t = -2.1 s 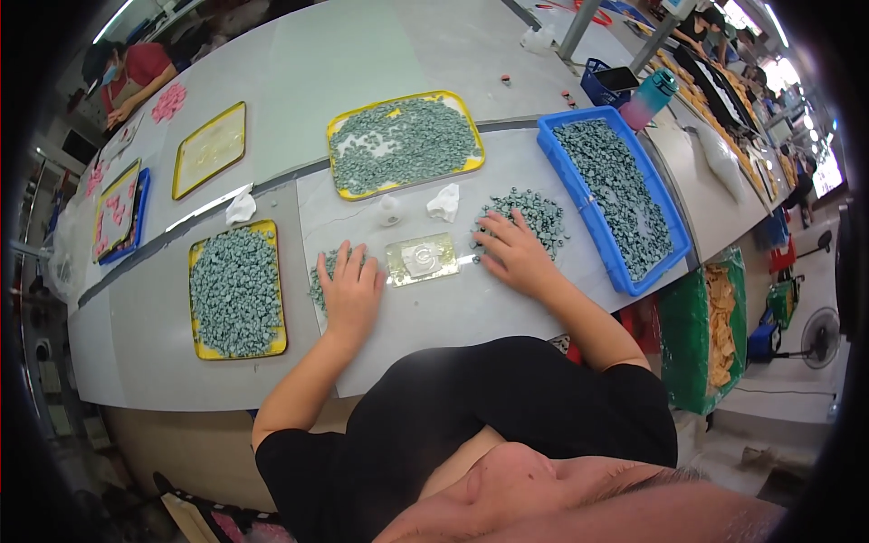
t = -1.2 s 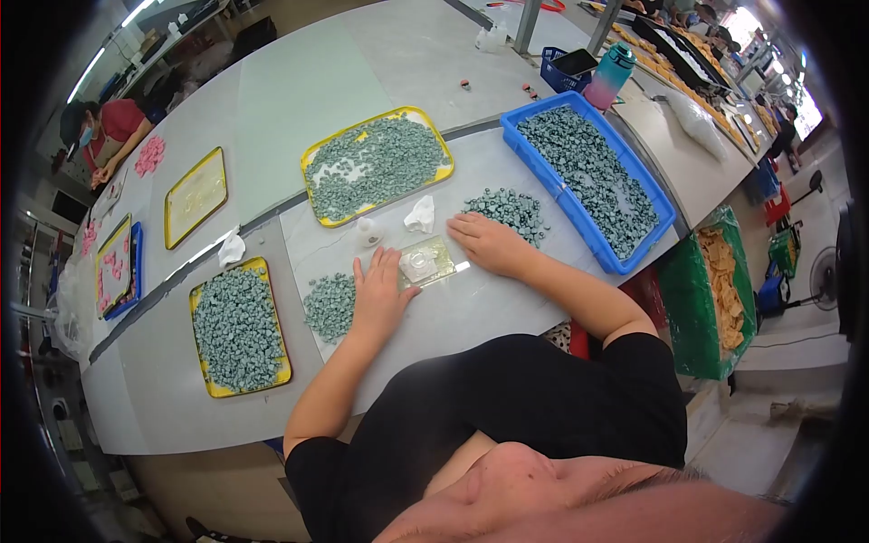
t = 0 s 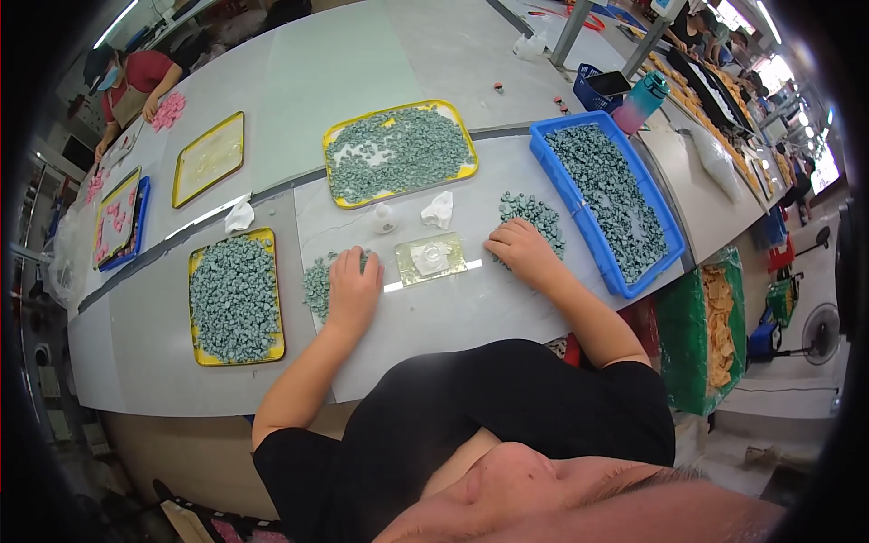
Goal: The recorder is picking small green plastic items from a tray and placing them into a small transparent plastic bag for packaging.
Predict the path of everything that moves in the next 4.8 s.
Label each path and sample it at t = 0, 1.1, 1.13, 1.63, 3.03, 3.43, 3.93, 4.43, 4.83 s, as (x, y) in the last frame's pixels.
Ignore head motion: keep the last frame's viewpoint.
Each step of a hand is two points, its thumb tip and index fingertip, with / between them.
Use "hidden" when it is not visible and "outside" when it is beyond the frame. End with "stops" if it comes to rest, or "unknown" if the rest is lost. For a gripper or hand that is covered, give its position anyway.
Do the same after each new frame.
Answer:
handful of small green plastic pieces: hidden (311, 279) (308, 280) (300, 277) (400, 260) (405, 264) (383, 256) (370, 255) (366, 257)
small green plastic piece: hidden hidden hidden (460, 257) hidden hidden (431, 230) (407, 230) (405, 233)
left hand: (380, 272)/(374, 255) (317, 260)/(315, 275) (314, 260)/(313, 276) (291, 253)/(296, 258) (402, 239)/(410, 241) (402, 231)/(411, 242) (382, 233)/(389, 238) (368, 237)/(376, 238) (359, 237)/(372, 240)
right hand: (501, 254)/(489, 244) (478, 263)/(469, 251) (476, 262)/(467, 250) (463, 261)/(461, 252) (481, 253)/(477, 245) (475, 247)/(475, 243) (444, 243)/(434, 231) (425, 241)/(411, 230) (423, 244)/(410, 233)

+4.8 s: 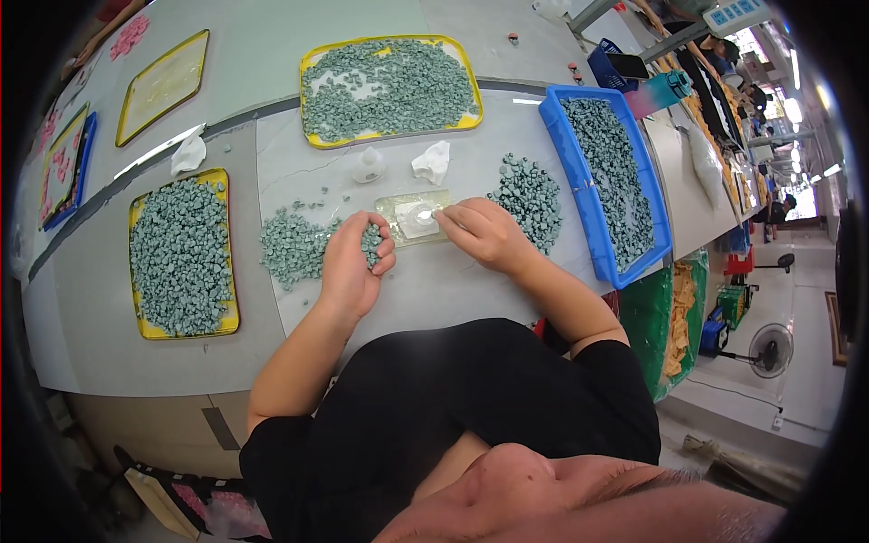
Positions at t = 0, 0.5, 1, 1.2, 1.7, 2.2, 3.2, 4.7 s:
handful of small green plastic pieces: (371, 244) (383, 264) (389, 264) (388, 277) (402, 279) (423, 278) (412, 287) (398, 284)
small green plastic piece: (433, 213) (438, 213) (440, 222) (439, 224) (433, 233) (463, 219) (453, 228) (409, 256)
left hand: (360, 213)/(381, 219) (388, 235)/(407, 226) (392, 241)/(412, 238) (395, 239)/(416, 241) (405, 242)/(419, 266) (433, 250)/(455, 253) (427, 242)/(437, 244) (392, 246)/(404, 270)
right hand: (456, 231)/(443, 215) (445, 222)/(444, 218) (449, 224)/(449, 229) (448, 229)/(447, 230) (442, 242)/(441, 236) (473, 228)/(470, 223) (463, 235)/(460, 232) (413, 269)/(416, 259)

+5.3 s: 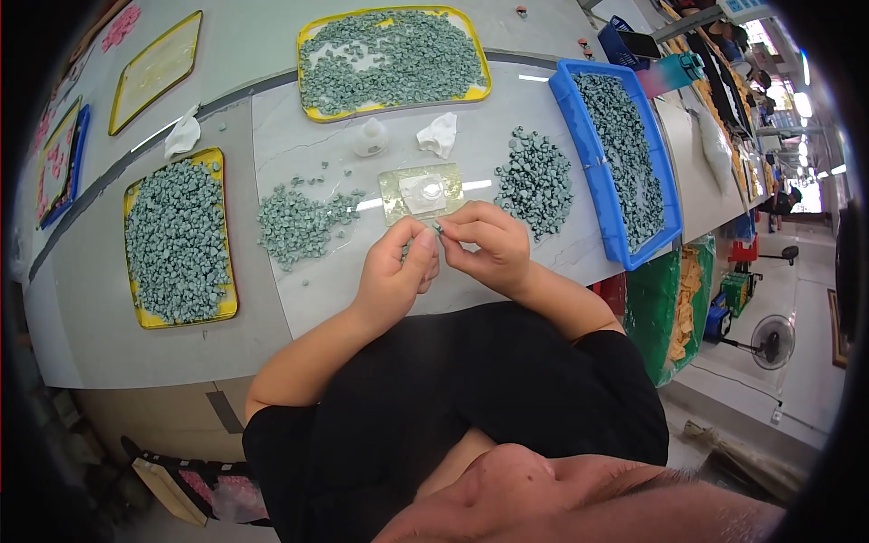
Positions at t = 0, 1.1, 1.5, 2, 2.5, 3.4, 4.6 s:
handful of small green plastic pieces: (406, 251) (398, 239) (410, 226) (427, 227) (386, 221) (378, 225) (374, 239)
small green plastic piece: (437, 229) (425, 246) (425, 246) (425, 246) (425, 246) hidden hidden
small green plastic piece: hidden (472, 190) (470, 200) (467, 215) (450, 189) (438, 186) (407, 230)
left hand: (427, 235)/(428, 249) (415, 203)/(425, 202) (439, 214)/(447, 216) (457, 216)/(463, 215) (411, 207)/(417, 203) (398, 209)/(401, 218) (395, 222)/(398, 239)
right hand: (444, 236)/(443, 228) (482, 186)/(473, 175) (460, 219)/(450, 202) (481, 227)/(475, 214) (469, 208)/(459, 192) (449, 194)/(451, 188) (417, 240)/(412, 231)

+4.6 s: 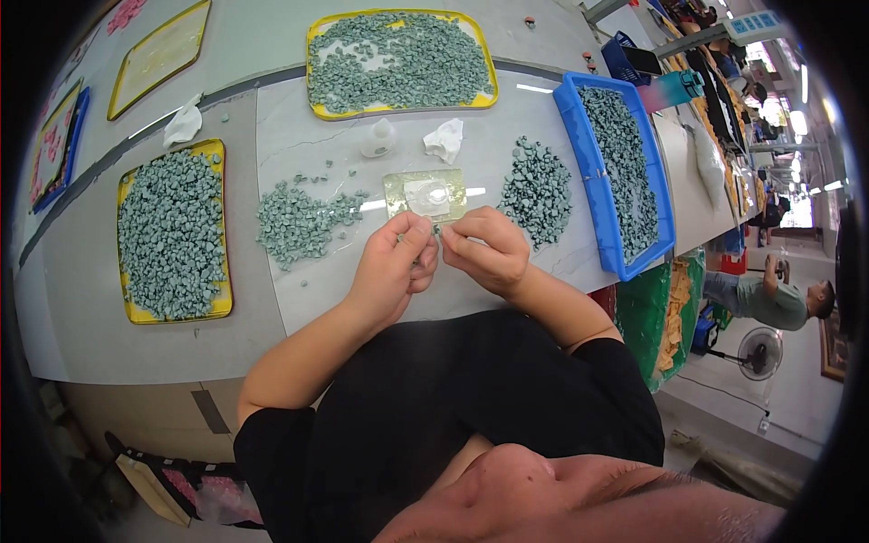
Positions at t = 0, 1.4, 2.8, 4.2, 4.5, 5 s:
handful of small green plastic pieces: (402, 239) (405, 251) (391, 246) (405, 256) (409, 253) (416, 259)
small green plastic piece: (437, 231) (439, 233) (440, 205) (440, 236) (444, 234) (451, 243)
left hand: (425, 222)/(426, 240) (428, 232)/(429, 246) (410, 228)/(414, 244) (428, 237)/(431, 252) (433, 240)/(440, 251) (440, 248)/(440, 259)
right hand: (445, 242)/(444, 232) (447, 243)/(446, 234) (448, 219)/(446, 203) (447, 245)/(447, 235) (452, 240)/(452, 226) (451, 252)/(454, 242)

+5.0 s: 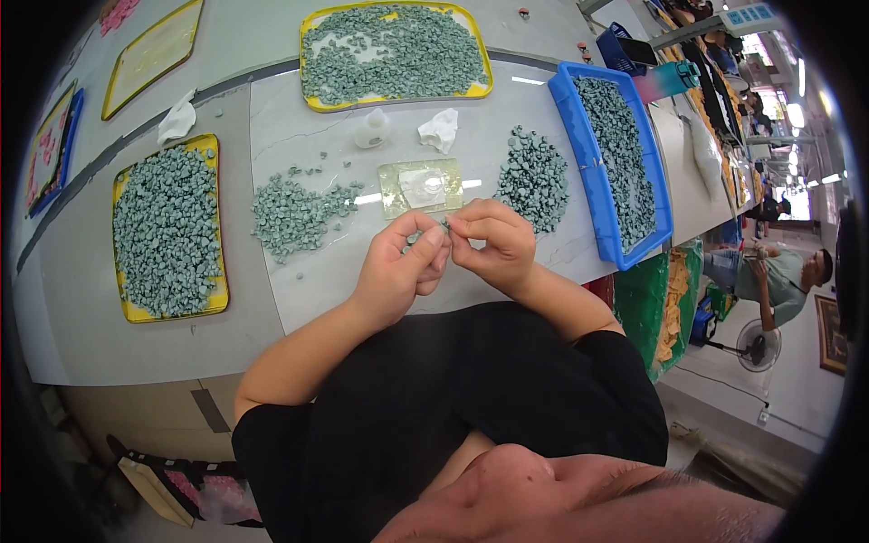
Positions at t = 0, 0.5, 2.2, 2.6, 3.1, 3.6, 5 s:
handful of small green plastic pieces: (411, 242) (416, 241) (419, 218) (426, 230) (435, 224) (448, 219) (447, 240)
left hand: (436, 230)/(436, 242) (442, 232)/(442, 242) (444, 213)/(444, 223) (442, 229)/(434, 233) (448, 200)/(466, 197) (458, 195)/(470, 195) (467, 196)/(474, 200)
right hand: (448, 235)/(450, 224) (451, 240)/(456, 229) (470, 215)/(467, 200) (539, 162)/(536, 150) (535, 163)/(533, 154) (554, 191)/(566, 161) (526, 184)/(524, 174)

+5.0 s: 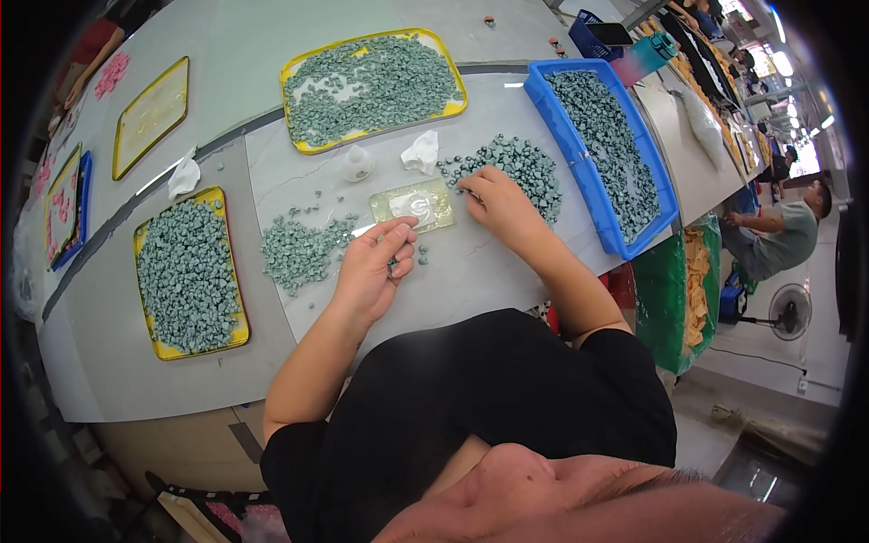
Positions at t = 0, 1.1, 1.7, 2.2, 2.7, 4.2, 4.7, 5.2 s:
handful of small green plastic pieces: (392, 262) (380, 256) (369, 257) (375, 258) (369, 265) (358, 263) (376, 260) (383, 260)
small green plastic piece: (459, 189) (414, 201) (402, 205) (401, 205) (393, 222) (379, 244) (396, 246) hidden
left hand: (402, 222)/(414, 223) (379, 221)/(386, 239) (379, 230)/(386, 237) (374, 230)/(383, 243) (368, 232)/(373, 250) (370, 243)/(377, 259) (388, 243)/(399, 263) (399, 247)/(403, 268)
right hand: (470, 197)/(466, 188) (436, 218)/(422, 203) (422, 221)/(406, 207) (421, 221)/(407, 208) (403, 225)/(402, 221) (387, 253)/(382, 246) (406, 256)/(403, 249) (448, 200)/(439, 190)

